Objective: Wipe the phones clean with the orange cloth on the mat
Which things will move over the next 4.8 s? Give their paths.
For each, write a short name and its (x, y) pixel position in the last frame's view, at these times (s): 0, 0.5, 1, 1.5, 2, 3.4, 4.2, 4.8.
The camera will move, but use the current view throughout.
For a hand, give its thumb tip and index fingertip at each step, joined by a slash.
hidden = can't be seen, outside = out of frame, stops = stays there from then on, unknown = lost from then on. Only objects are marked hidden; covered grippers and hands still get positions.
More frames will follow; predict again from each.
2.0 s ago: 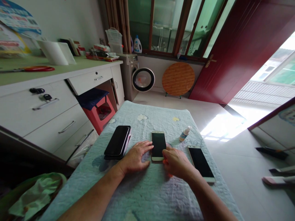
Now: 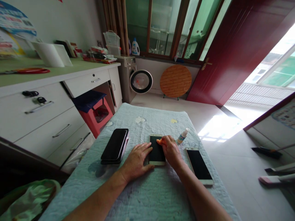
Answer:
orange cloth: (159, 142) (157, 144) (161, 138) (157, 150) (161, 146) stops
white smartphone with black screen: (199, 166) (199, 166) (199, 166) (199, 166) (199, 166) (201, 167) (191, 147) (192, 144)
small spray bottle: (183, 137) (183, 137) (183, 137) (183, 137) (182, 137) (179, 125) (179, 125) (178, 123)
right hand: (162, 142)/(161, 143) (162, 148)/(154, 148) (163, 141)/(158, 137) (160, 153)/(152, 150) (186, 136)/(190, 133) (187, 154)/(195, 146) (182, 139)/(188, 138) (174, 125)/(176, 125)

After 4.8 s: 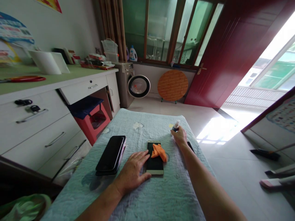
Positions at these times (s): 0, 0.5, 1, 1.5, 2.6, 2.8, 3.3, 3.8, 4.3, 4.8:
orange cloth: (159, 152) (159, 152) (159, 152) (155, 152) (147, 139) (155, 139) (144, 140) (157, 139) (161, 160) (161, 155)
right hand: (172, 130)/(174, 130) (173, 134)/(180, 128) (179, 144)/(186, 137) (157, 155)/(152, 156) (148, 138)/(147, 140) (156, 138)/(154, 139) (145, 139)/(143, 140) (160, 138)/(158, 140) (162, 159)/(162, 162) (161, 154)/(162, 157)

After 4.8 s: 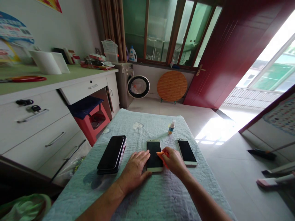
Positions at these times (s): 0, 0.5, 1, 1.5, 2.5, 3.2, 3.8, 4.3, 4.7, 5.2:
orange cloth: (160, 155) (155, 138) (147, 139) (158, 147) (151, 144) hidden hidden hidden hidden (147, 150)
left hand: (154, 172)/(153, 155) (153, 172)/(152, 155) (153, 173)/(152, 156) (153, 172)/(152, 156) (152, 171)/(147, 152) (151, 169)/(146, 149) (150, 169)/(145, 147) (150, 169)/(146, 153) (152, 171)/(153, 159) (150, 172)/(153, 161)
right hand: (161, 153)/(161, 156) (156, 137)/(155, 137) (149, 138)/(147, 138) (162, 147)/(160, 148) (153, 143)/(150, 145) (149, 150)/(149, 153) (148, 148)/(145, 150) (147, 156)/(147, 158) (149, 143)/(147, 146) (148, 149)/(148, 151)

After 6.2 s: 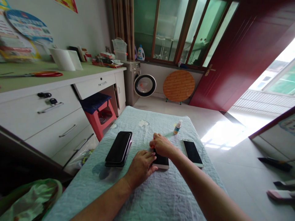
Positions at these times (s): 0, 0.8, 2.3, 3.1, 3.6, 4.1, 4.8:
orange cloth: (152, 139) (152, 141) (165, 167) (164, 167) (158, 168) (172, 167) (171, 170)
left hand: (155, 167)/(158, 159) (157, 168)/(158, 159) (153, 168)/(158, 156) (151, 168)/(158, 156) (154, 172)/(158, 157) (157, 167)/(159, 156) (159, 171)/(157, 154)
right hand: (153, 148)/(152, 149) (150, 141)/(152, 145) (166, 166)/(164, 168) (166, 166)/(164, 168) (158, 167)/(157, 167) (176, 167)/(171, 169) (167, 159)/(168, 153)

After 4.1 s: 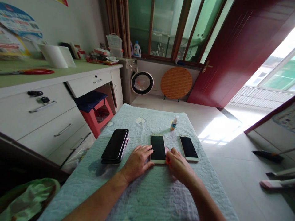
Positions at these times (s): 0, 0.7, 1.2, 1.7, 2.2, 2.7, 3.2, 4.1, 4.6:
orange cloth: (168, 162) (167, 165) (164, 159) (168, 154) (156, 155) (154, 156) (154, 160) (149, 162) (157, 146)
pale gold smartphone: (158, 149) (156, 149) (148, 142) (152, 150) (152, 150) (152, 150) (155, 152) (156, 152) (155, 156)
left hand: (153, 163)/(155, 152) (156, 166)/(154, 150) (146, 153)/(146, 142) (151, 161)/(146, 144) (151, 165)/(149, 150) (155, 168)/(148, 146) (157, 172)/(152, 151) (151, 170)/(152, 151) (152, 174)/(152, 150)
right hand: (172, 162)/(167, 163) (163, 154)/(164, 149) (161, 153)/(165, 152) (168, 149)/(169, 150) (160, 157)/(158, 149) (154, 162)/(151, 157) (157, 161)/(153, 162) (151, 171)/(147, 176) (158, 151)/(154, 148)

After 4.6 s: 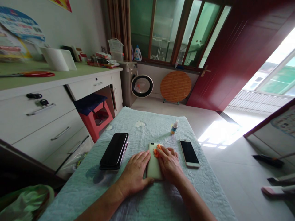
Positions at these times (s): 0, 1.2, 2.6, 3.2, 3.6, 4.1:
orange cloth: (157, 151) (155, 149) (157, 148) (148, 143) (158, 145) (160, 146)
pale gold smartphone: (155, 161) (155, 160) (156, 161) (155, 169) (156, 161) (156, 161)
left hand: (152, 181)/(152, 155) (154, 178)/(155, 162) (155, 182)/(155, 160) stops
right hand: (158, 156)/(154, 152) (152, 160)/(148, 153) (158, 147)/(154, 148) (149, 149)/(146, 145) (158, 147)/(155, 146) (160, 145)/(157, 144)

